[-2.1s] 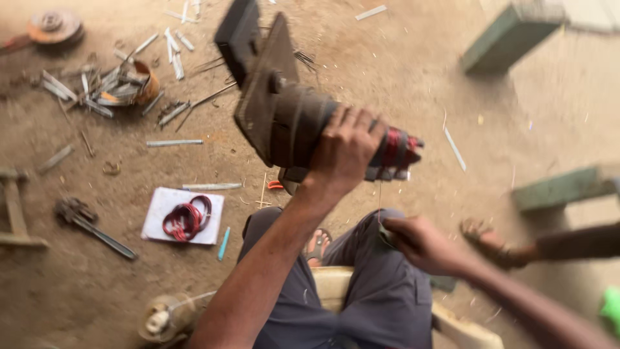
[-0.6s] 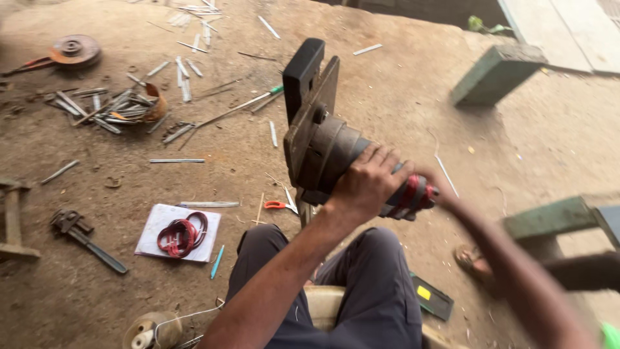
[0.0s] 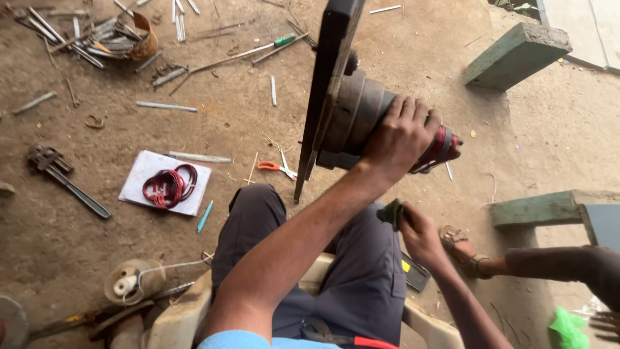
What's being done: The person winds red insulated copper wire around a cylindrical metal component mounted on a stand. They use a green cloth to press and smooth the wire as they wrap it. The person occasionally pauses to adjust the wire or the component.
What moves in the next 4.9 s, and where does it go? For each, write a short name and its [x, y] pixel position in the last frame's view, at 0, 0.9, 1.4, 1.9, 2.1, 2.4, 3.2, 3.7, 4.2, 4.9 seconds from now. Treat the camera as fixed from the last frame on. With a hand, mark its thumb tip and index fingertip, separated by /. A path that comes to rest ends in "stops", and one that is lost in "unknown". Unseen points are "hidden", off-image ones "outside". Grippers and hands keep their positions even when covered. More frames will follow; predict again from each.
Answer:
stepped metal winding form with red wire: [370, 121] [376, 105] [357, 112] [290, 100] [296, 105] [309, 118] [335, 118] [367, 138] stops
green cloth: [390, 213] [425, 203] [381, 195] [348, 217] [360, 194] [392, 118] [378, 179] [435, 128] [469, 163] [474, 106]
left hand: [415, 129]/[426, 110] [422, 113]/[420, 98] [402, 119]/[409, 106] [326, 117]/[357, 86] [331, 123]/[360, 95] [352, 136]/[372, 117] [362, 127]/[375, 101] [392, 149]/[412, 130] [406, 144]/[426, 128] [403, 151]/[420, 141]
right hand: [399, 216]/[391, 210] [442, 213]/[425, 204] [386, 189]/[374, 178] [358, 230]/[352, 210] [382, 202]/[376, 189] [404, 116]/[395, 112] [377, 171]/[373, 167] [454, 128]/[440, 125] [479, 191]/[463, 168] [491, 111]/[477, 104]

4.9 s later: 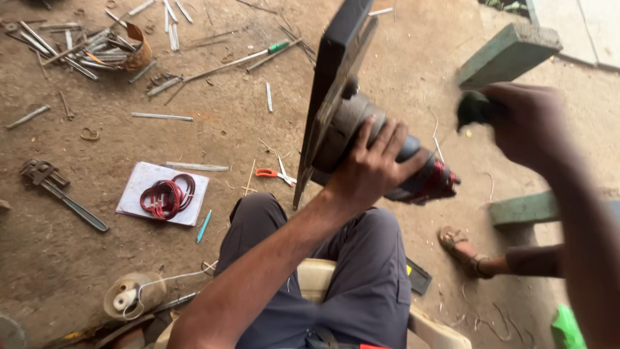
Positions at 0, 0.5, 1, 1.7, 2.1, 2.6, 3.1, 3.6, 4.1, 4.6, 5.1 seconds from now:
stepped metal winding form with red wire: [366, 145] [359, 145] [351, 141] [352, 157] [355, 143] [347, 141] [355, 136] [346, 140] [341, 148] [347, 155] [343, 152]
green cloth: [473, 109] [478, 113] [454, 166] [413, 121] [442, 134] [433, 166] [395, 218] [377, 221] [370, 203] [417, 134] [444, 116]
left hand: [403, 158]/[420, 147] [392, 154]/[410, 135] [386, 148]/[395, 124] [380, 164]/[393, 140] [381, 151]/[394, 128] [384, 150]/[393, 126] [385, 146]/[395, 122] [380, 142]/[389, 117] [372, 156]/[382, 132] [378, 165]/[389, 143] [375, 157]/[388, 134]
right hand: [490, 113]/[475, 107] [483, 133]/[468, 122] [473, 171]/[458, 168] [415, 126]/[404, 121] [466, 148]/[447, 141] [459, 170]/[441, 168] [438, 223]/[420, 217] [386, 225]/[377, 211] [374, 193]/[360, 180] [418, 140]/[402, 133] [460, 125]/[447, 121]

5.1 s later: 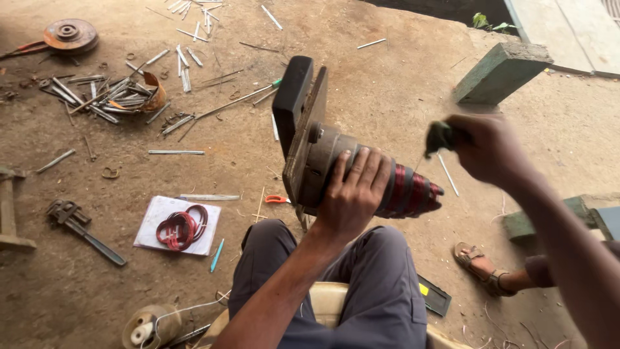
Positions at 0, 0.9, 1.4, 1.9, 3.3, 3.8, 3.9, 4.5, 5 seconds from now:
stepped metal winding form with red wire: [345, 176] [331, 173] [326, 181] [332, 182] [342, 184] [345, 187] [338, 179] [330, 178] [328, 183]
green cloth: [440, 137] [358, 251] [377, 203] [397, 150] [364, 263] [365, 262] [365, 262] [372, 259] [369, 240]
left hand: [376, 179]/[386, 157] [363, 180]/[370, 155] [361, 187]/[367, 162] [367, 192]/[377, 168] [377, 194]/[385, 168] [378, 196]/[388, 172] [372, 186]/[381, 162] [366, 186]/[374, 160] [364, 194]/[371, 170]
right hand: [456, 144]/[444, 141] [366, 252]/[357, 244] [365, 207]/[358, 203] [405, 157]/[388, 152] [365, 255]/[359, 250] [380, 205]/[371, 198] [373, 260]/[367, 254] [383, 262]/[375, 256] [375, 226]/[360, 216]

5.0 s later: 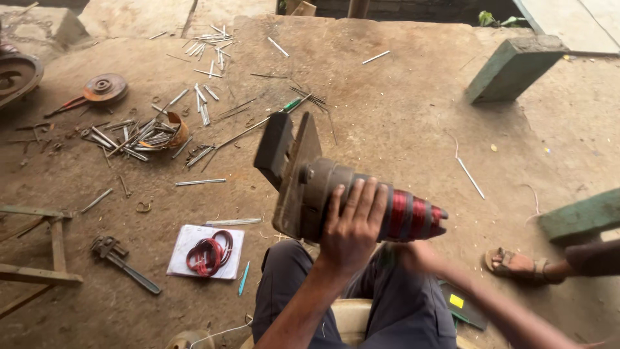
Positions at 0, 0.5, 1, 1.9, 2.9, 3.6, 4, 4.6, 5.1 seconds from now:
stepped metal winding form with red wire: [339, 204] [333, 204] [344, 197] [366, 194] [366, 186] [361, 193] [355, 183] [355, 178] [356, 191]
green cloth: [389, 255] [408, 218] [430, 173] [394, 250] [450, 160] [424, 147] [416, 230] [413, 221] [427, 228]
left hand: [375, 211]/[380, 186] [368, 209]/[373, 184] [380, 200]/[383, 175] [401, 192]/[401, 174] [396, 189]/[398, 171] [386, 204]/[401, 181] [384, 185]/[392, 162] [384, 188]/[394, 164] [394, 199]/[402, 176]
right hand: [394, 241]/[378, 231] [400, 200]/[388, 192] [457, 177]/[438, 173] [399, 238]/[382, 220] [460, 167]/[441, 149] [423, 168]/[408, 157] [443, 195]/[432, 183] [421, 209]/[413, 200] [442, 230]/[433, 219]

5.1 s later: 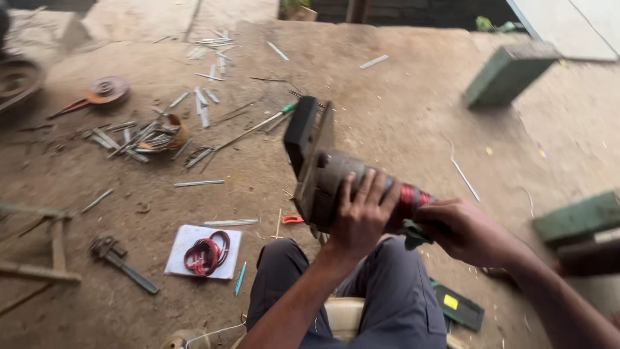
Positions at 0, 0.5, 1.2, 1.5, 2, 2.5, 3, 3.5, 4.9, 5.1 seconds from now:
stepped metal winding form with red wire: [349, 196] [355, 205] [319, 183] [318, 182] [319, 181] [321, 180] [319, 181] [350, 189] [325, 170] [336, 169]
green cloth: [418, 233] [421, 181] [401, 251] [396, 247] [392, 248] [387, 221] [400, 159] outside [367, 235] [372, 243]
left hand: [385, 204]/[393, 182] [386, 216]/[398, 195] [345, 195]/[364, 164] [347, 189]/[363, 162] [349, 182]/[365, 160] [360, 193]/[390, 177] [361, 194]/[382, 176] [393, 204]/[397, 181] [359, 173]/[373, 151] [365, 171]/[379, 150]
right hand: [432, 235]/[424, 224] [432, 179]/[422, 178] [404, 252]/[406, 246] [403, 245]/[401, 245] [396, 239]/[391, 242] [388, 213]/[386, 213] [402, 149]/[399, 147] [510, 2]/[506, 15] [372, 229]/[369, 226] [376, 243]/[373, 240]

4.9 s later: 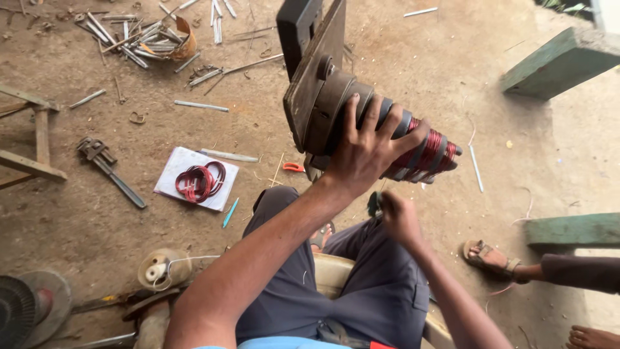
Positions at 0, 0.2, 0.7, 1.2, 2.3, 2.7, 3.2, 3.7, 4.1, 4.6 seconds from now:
stepped metal winding form with red wire: [358, 126] [369, 127] [387, 160] [403, 165] [375, 138] [376, 152] [364, 144] [361, 132] [358, 158] [362, 141]
green cloth: [376, 204] [381, 214] [457, 138] [496, 160] [409, 230] [423, 192] [447, 125] [393, 233] [386, 214] [378, 196]
left hand: [395, 138]/[424, 117] [400, 138]/[428, 118] [416, 178]/[432, 157] [441, 170]/[452, 151] [406, 140]/[412, 120] [410, 164]/[418, 145] [400, 157]/[420, 136] [399, 140]/[418, 117] [392, 173]/[412, 151] [393, 139]/[398, 117]
right hand: [383, 200]/[380, 195] [386, 216]/[383, 211] [471, 140]/[455, 139] [499, 196]/[483, 174] [408, 206]/[405, 209] [407, 157]/[405, 151] [459, 140]/[445, 130] [408, 229]/[403, 227] [396, 169]/[392, 168] [382, 173]/[381, 175]

